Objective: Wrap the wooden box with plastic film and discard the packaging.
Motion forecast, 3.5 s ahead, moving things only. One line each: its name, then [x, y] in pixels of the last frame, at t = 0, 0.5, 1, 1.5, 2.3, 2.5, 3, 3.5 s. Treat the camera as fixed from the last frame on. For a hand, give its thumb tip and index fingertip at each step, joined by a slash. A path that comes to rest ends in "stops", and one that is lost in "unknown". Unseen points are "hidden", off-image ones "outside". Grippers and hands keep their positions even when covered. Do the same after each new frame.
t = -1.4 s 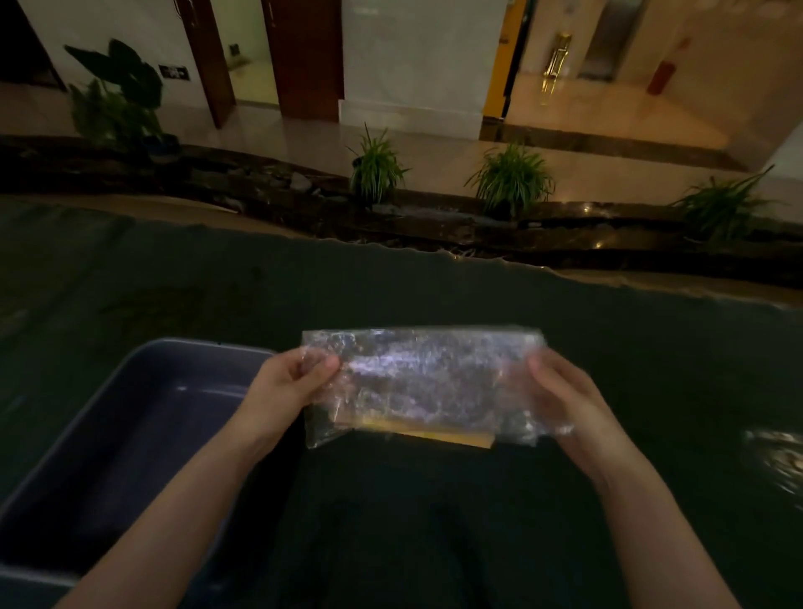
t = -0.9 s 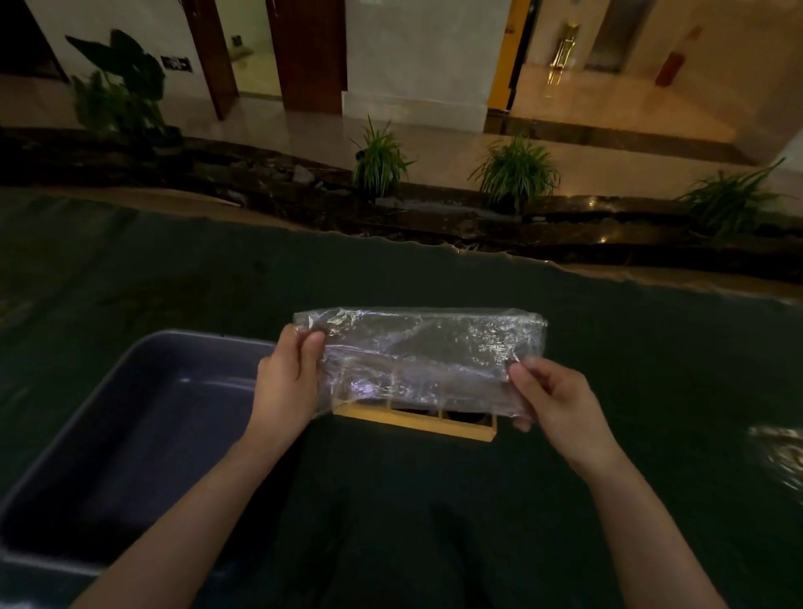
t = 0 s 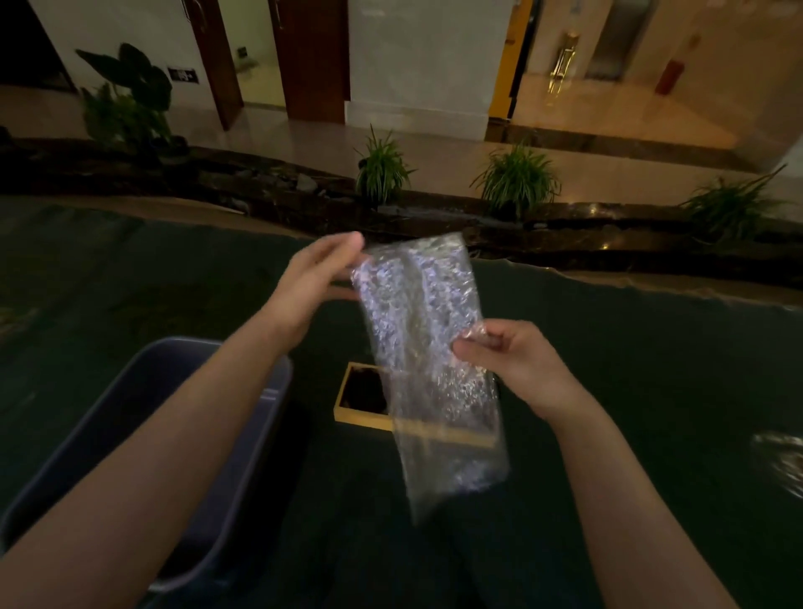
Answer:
clear plastic film: [429, 370] [436, 339] [450, 401] [489, 414] [572, 462] [641, 565] outside outside
left hand: [366, 242]/[371, 244] [408, 338]/[412, 345] [412, 344]/[427, 340] [472, 416]/[472, 388] [520, 473]/[526, 462] [578, 551]/[592, 523] outside outside
right hand: [454, 346]/[449, 344] [480, 337]/[469, 328] [519, 355]/[494, 353] [525, 373]/[542, 330] [599, 513]/[597, 522] outside outside outside

